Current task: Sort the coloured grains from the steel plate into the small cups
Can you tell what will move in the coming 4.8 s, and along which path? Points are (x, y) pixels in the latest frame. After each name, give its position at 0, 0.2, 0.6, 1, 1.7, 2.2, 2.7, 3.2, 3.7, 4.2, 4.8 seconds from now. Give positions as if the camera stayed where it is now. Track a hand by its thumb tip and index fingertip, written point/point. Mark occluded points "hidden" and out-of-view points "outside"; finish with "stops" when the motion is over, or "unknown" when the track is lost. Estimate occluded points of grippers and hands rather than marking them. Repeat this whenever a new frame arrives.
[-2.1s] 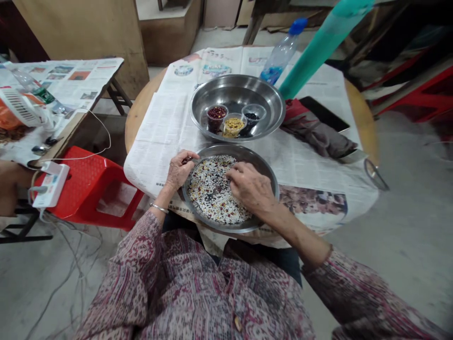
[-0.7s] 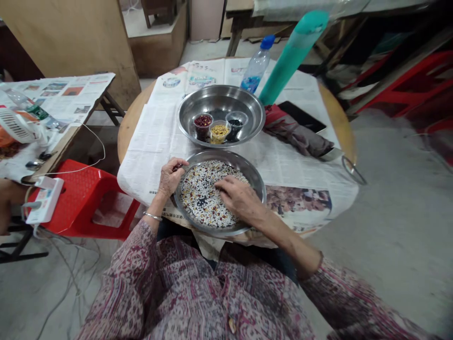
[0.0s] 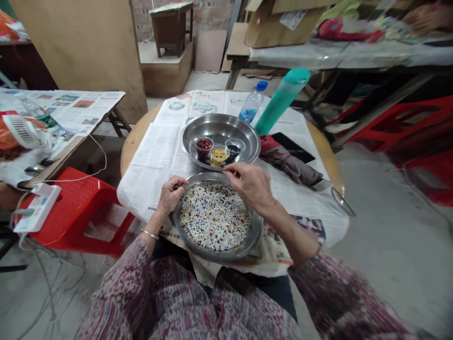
yellow grain: (224, 170) (221, 150) (217, 153) hidden hidden hidden hidden hidden hidden hidden hidden
left hand: (181, 191)/(188, 186) (181, 191)/(188, 186) (181, 191)/(188, 187) (181, 191)/(188, 186) (181, 190)/(188, 185) (183, 186)/(190, 182) (210, 207)/(213, 200) (226, 216)/(234, 210) (201, 226)/(204, 205) (227, 202)/(229, 193) (223, 239)/(230, 239)
right hand: (227, 173)/(222, 173) (223, 152)/(219, 153) (220, 153)/(216, 155) (220, 151)/(215, 153) (220, 209)/(213, 211) (238, 219)/(233, 219) (240, 224)/(233, 220) (244, 224)/(239, 216) (237, 227)/(236, 218) (242, 227)/(236, 218) (247, 228)/(237, 217)

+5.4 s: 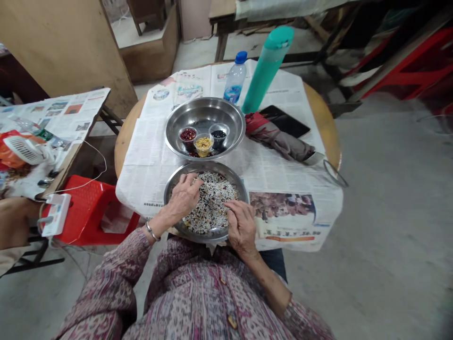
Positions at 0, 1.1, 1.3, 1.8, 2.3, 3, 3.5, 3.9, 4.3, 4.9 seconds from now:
left hand: (198, 193)/(206, 185) (212, 211)/(218, 213) (208, 190)/(212, 186) (210, 209)/(217, 206) (212, 191)/(215, 189) (207, 199)/(213, 200) (196, 225)/(197, 208) (219, 202)/(226, 194) (224, 221)/(233, 203) (198, 202)/(202, 202)

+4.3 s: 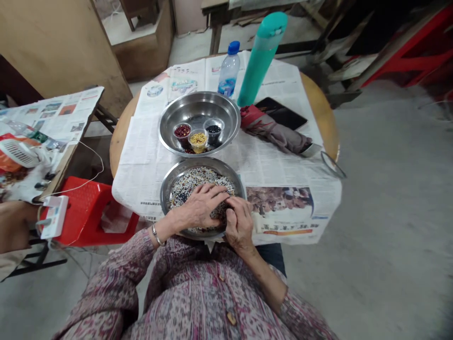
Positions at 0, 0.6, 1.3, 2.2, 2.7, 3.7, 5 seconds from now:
left hand: (220, 218)/(229, 200) (194, 199)/(198, 199) (193, 195)/(193, 183) (207, 189)/(211, 182) (179, 193)/(188, 195) (176, 177)/(182, 166) (174, 177)/(181, 173)
right hand: (230, 211)/(223, 202) (229, 211)/(222, 207) (229, 211)/(222, 207) (229, 211)/(223, 207) (228, 211)/(223, 206) (232, 205)/(222, 199) (200, 216)/(190, 212)

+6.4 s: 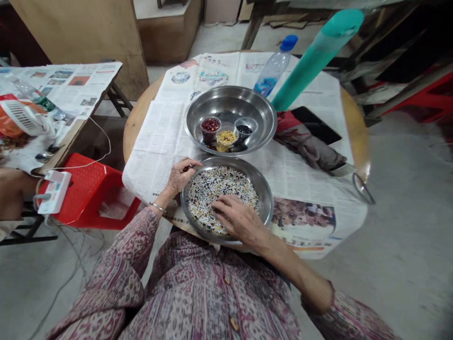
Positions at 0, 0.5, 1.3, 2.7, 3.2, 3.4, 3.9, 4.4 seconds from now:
right hand: (217, 212)/(213, 209) (220, 203)/(215, 203) (213, 208)/(209, 210) (222, 215)/(217, 207) (235, 193)/(229, 191) (226, 210)/(226, 202) (216, 194)/(214, 186) (207, 215)/(202, 217)

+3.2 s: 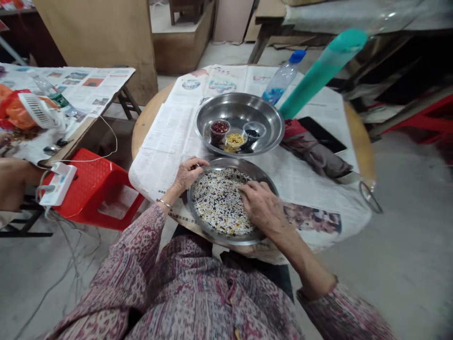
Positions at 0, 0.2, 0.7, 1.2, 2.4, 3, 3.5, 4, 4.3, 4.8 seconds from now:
black bean: hidden hidden hidden hidden hidden (227, 204) (229, 183) (256, 131) (249, 131) hidden
right hand: (241, 194)/(235, 192) (232, 210)/(232, 202) (222, 193)/(220, 186) (212, 214)/(208, 216) (245, 186)/(239, 179) (228, 206)/(226, 209) (231, 185)/(229, 187) (257, 133)/(253, 136) (251, 131)/(249, 132) (255, 130)/(253, 134)

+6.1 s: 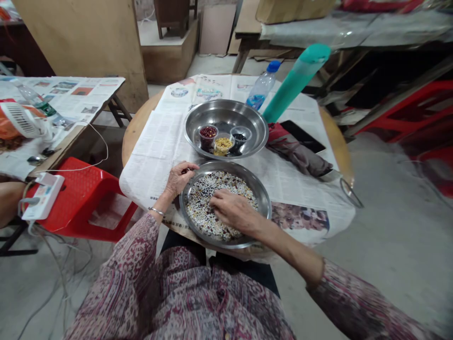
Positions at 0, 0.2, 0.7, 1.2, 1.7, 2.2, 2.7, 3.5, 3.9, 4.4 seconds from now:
right hand: (215, 208)/(212, 210) (234, 191)/(228, 189) (228, 219)/(224, 225) (225, 200)/(225, 190) (208, 212)/(201, 214) (226, 193)/(222, 190) (200, 201)/(192, 205) (205, 219)/(195, 215) (237, 194)/(230, 198) (229, 195)/(218, 194)

